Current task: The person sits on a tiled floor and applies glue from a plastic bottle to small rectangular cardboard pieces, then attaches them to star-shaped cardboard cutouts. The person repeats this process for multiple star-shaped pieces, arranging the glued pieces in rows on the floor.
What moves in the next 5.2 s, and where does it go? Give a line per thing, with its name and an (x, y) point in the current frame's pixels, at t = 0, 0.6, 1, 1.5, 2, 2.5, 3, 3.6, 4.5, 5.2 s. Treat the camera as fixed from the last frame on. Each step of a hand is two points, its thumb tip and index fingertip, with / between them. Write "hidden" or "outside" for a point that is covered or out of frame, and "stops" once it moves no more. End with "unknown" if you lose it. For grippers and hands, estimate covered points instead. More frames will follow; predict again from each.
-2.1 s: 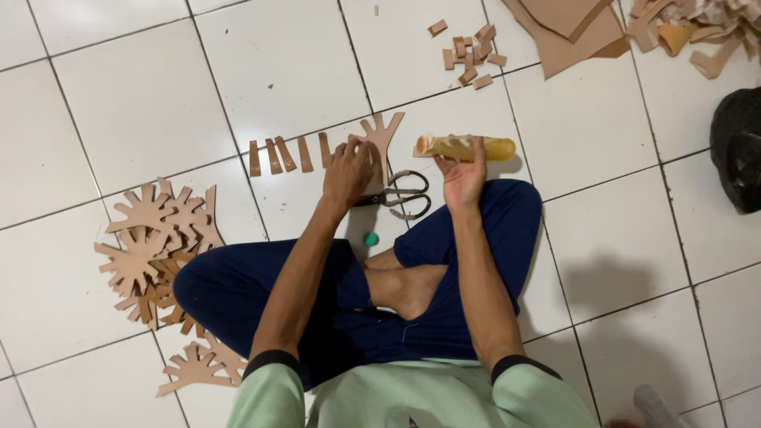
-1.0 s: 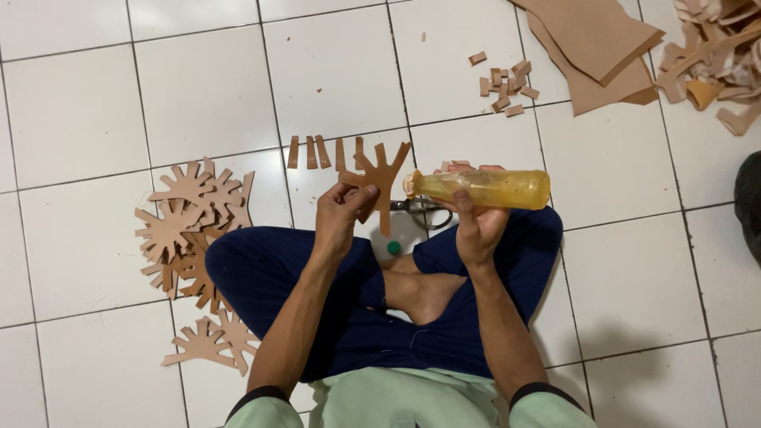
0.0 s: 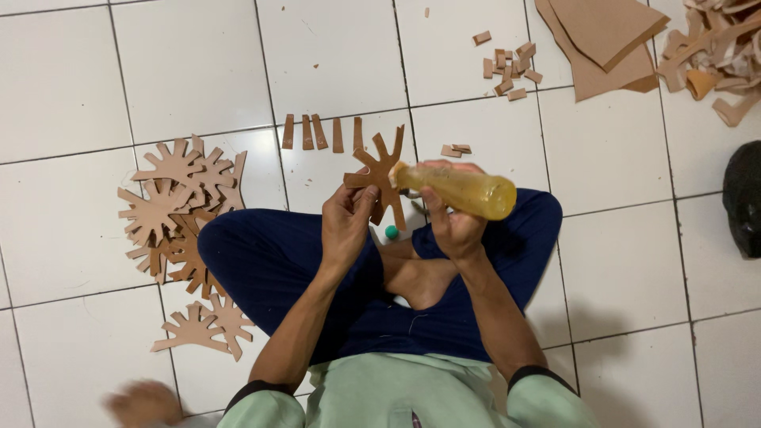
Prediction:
plastic bottle of yellow glue: (457, 189) (456, 177) (458, 167) (508, 170) (499, 163) (500, 163) (489, 159) (501, 170) (481, 185) (471, 195)
star-shaped cardboard cutout: (382, 174) (378, 171) (380, 171) (407, 68) stops
star-shaped cardboard cutout: (172, 165) (172, 165) (172, 165) (172, 165) (168, 162) (173, 158) (175, 153) (355, 151) (395, 174) (390, 175)
left hand: (374, 187)/(371, 169) (372, 186)/(371, 172) (376, 180)/(379, 174) (388, 120)/(382, 113) (175, 172)/(154, 156) (180, 160)/(130, 151) (192, 148)/(173, 135) (352, 167)/(344, 146) (391, 196)/(396, 193) (386, 197)/(390, 186)
right hand: (420, 185)/(438, 169) (423, 177)/(435, 159) (433, 168)/(439, 155) (514, 157)/(512, 154) (511, 154)/(499, 148) (504, 155)/(494, 154) (492, 154)/(483, 152) (487, 176)/(494, 154) (448, 180)/(462, 157) (434, 189)/(448, 168)

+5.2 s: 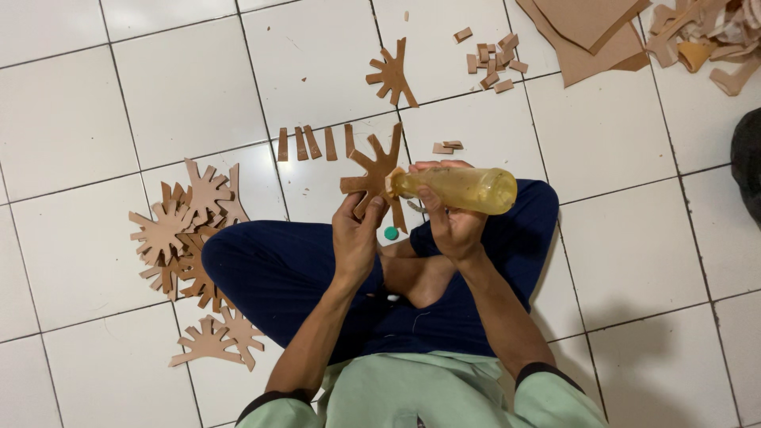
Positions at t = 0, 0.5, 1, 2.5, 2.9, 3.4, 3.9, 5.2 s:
plastic bottle of yellow glue: (457, 187) (465, 180) (457, 184) (547, 156) (529, 152) (504, 148) (495, 141) (444, 181)
star-shaped cardboard cutout: (379, 176) (372, 180) (371, 186) (366, 130) (380, 71) stops
star-shaped cardboard cutout: (206, 191) (206, 191) (206, 191) (206, 191) (206, 191) (206, 191) (196, 179) (361, 169)
left hand: (378, 197)/(382, 187) (371, 201)/(374, 186) (370, 204)/(369, 186) (358, 140)/(361, 137) (377, 88)/(371, 85) (336, 170)/(333, 163) (210, 178)/(192, 183) (359, 185)/(370, 186)
right hand: (420, 184)/(432, 163) (434, 179)/(450, 156) (425, 183)/(434, 164) (565, 149)/(543, 132) (544, 145)/(525, 130) (503, 149)/(498, 136) (501, 136)/(484, 134) (406, 180)/(421, 156)

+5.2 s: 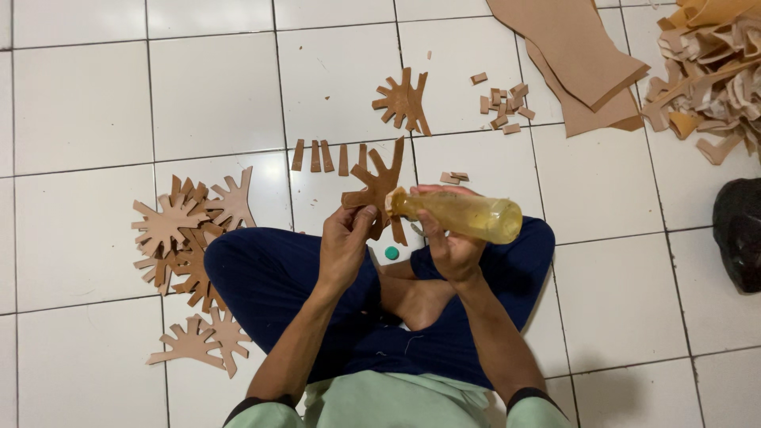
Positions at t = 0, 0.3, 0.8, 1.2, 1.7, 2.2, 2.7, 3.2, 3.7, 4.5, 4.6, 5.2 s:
plastic bottle of yellow glue: (458, 212) (453, 208) (478, 192) (502, 197) (496, 193) (499, 191) (497, 190) (453, 185) (439, 193) (431, 200) (432, 203) (473, 171)
star-shaped cardboard cutout: (380, 190) (381, 187) (383, 179) (377, 131) (384, 96) stops
star-shaped cardboard cutout: (234, 203) (234, 203) (234, 203) (234, 203) (234, 203) (232, 194) (223, 172) (287, 161) (339, 180) (353, 187) (354, 186) (347, 164)
left hand: (372, 206)/(383, 208) (375, 205)/(384, 206) (375, 198)/(383, 209) (369, 139)/(374, 141) (379, 102)/(364, 106) (235, 185)/(224, 180) (228, 174)/(224, 177) (271, 153)/(270, 157) (331, 188)/(330, 173) (347, 200)/(348, 184) (346, 196)/(346, 182) (339, 173)/(334, 163)
right hand: (422, 206)/(439, 185) (417, 203)/(434, 182) (441, 188)/(459, 169) (500, 190)/(492, 187) (501, 185)/(489, 182) (511, 182)/(491, 178) (506, 180)/(488, 176) (442, 189)/(440, 166) (406, 194)/(428, 169) (395, 199)/(416, 176) (392, 201)/(414, 178) (454, 169)/(464, 158)

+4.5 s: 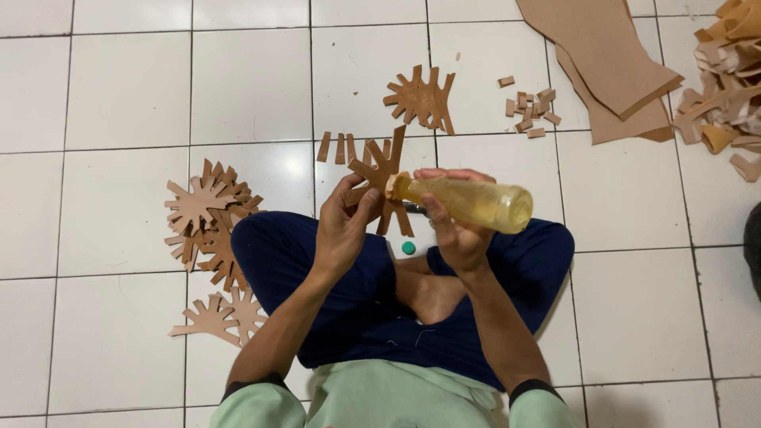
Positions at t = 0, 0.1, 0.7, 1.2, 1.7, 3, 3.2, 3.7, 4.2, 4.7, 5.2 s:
plastic bottle of yellow glue: (464, 199) (464, 201) (504, 174) (517, 198) (512, 195) (513, 193) (512, 192) (505, 165) (496, 165) (536, 193) (523, 192)
star-shaped cardboard cutout: (383, 181) (384, 180) (376, 158) (401, 91) (400, 95) (400, 94) (400, 87) (416, 147) (410, 152) (392, 89) (399, 94)
left hand: (376, 194)/(377, 179) (375, 190)/(375, 177) (367, 167)/(362, 158) (393, 85)/(380, 83) (361, 115)/(338, 111) (392, 105)/(380, 90) (399, 96)/(390, 98) (404, 158)/(397, 158) (395, 164)/(388, 164) (382, 82)/(375, 82) (391, 91)/(380, 91)
right hand: (426, 195)/(450, 173) (423, 197)/(447, 175) (485, 171)/(495, 160) (527, 188)/(511, 185) (522, 185)/(508, 182) (526, 186)/(508, 182) (521, 185)/(508, 180) (481, 164)/(499, 145) (472, 164)/(489, 147) (547, 188)/(530, 183) (534, 186)/(516, 182)

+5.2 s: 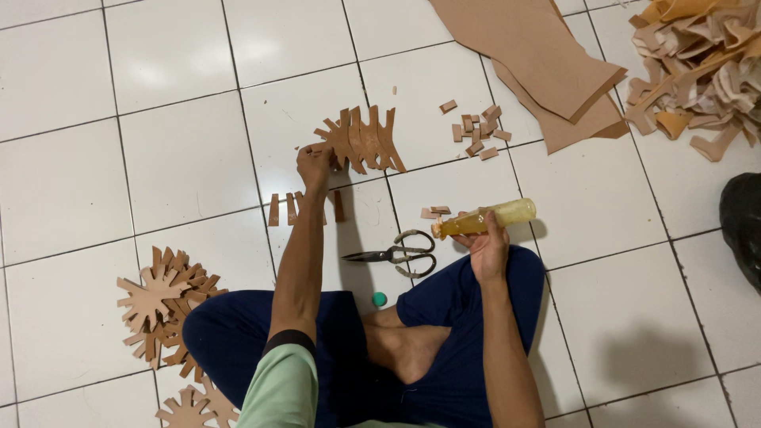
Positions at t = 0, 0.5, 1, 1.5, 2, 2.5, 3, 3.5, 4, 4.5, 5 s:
plastic bottle of yellow glue: (485, 219) (480, 217) (483, 217) (472, 218) (474, 228) (506, 210) (497, 213) stops
star-shaped cardboard cutout: (360, 138) (360, 138) (356, 136) (369, 201) (375, 219) (347, 143) (362, 138) stops
star-shaped cardboard cutout: (340, 139) (313, 144) (311, 145) (311, 145) (311, 145) (311, 145) (311, 145) (311, 143) (309, 132) (350, 141) (351, 140)
left hand: (331, 138)/(322, 138) (342, 141)/(330, 130) (354, 142)/(351, 141) (363, 220)/(359, 210) (370, 237)/(365, 227) (341, 149)/(330, 140) (351, 132)/(334, 127) (307, 155)/(296, 160) (307, 149)/(305, 137) (346, 153)/(345, 144) (208, 224)/(201, 220)
right hand: (494, 212)/(476, 208) (488, 211)/(474, 208) (490, 210)/(475, 205) (445, 218)/(464, 189) (444, 233)/(463, 206) (513, 206)/(498, 199) (510, 206)/(491, 201) (505, 206)/(489, 202) (501, 205)/(486, 201) (499, 204)/(484, 201) (499, 198)/(485, 195)

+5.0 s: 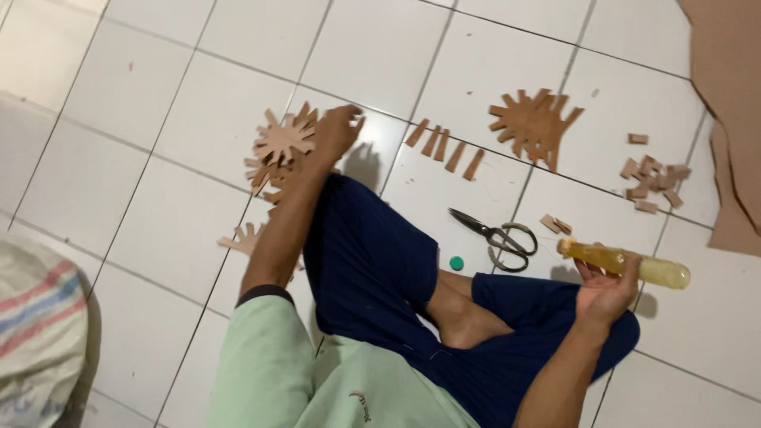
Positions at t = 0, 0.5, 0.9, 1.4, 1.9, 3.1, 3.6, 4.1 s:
plastic bottle of yellow glue: (624, 264) (623, 261) (589, 234) (618, 267) (594, 273) (583, 262) (616, 278) (611, 270)
star-shaped cardboard cutout: (284, 137) (277, 135) (385, 137) (486, 191) (481, 200) (483, 207) (507, 108) (511, 117)
left hand: (368, 114)/(364, 107) (283, 144)/(278, 149) (358, 121)/(359, 122) (482, 194)/(481, 184) (474, 203)/(467, 195) (468, 213)/(465, 205) (496, 101)/(486, 86) (494, 110)/(465, 96)
right hand: (642, 258)/(622, 246) (638, 257)/(622, 247) (615, 239)/(582, 218) (598, 258)/(618, 232) (564, 259)/(591, 237) (547, 248)/(573, 232) (636, 277)/(616, 261) (633, 273)/(611, 258)

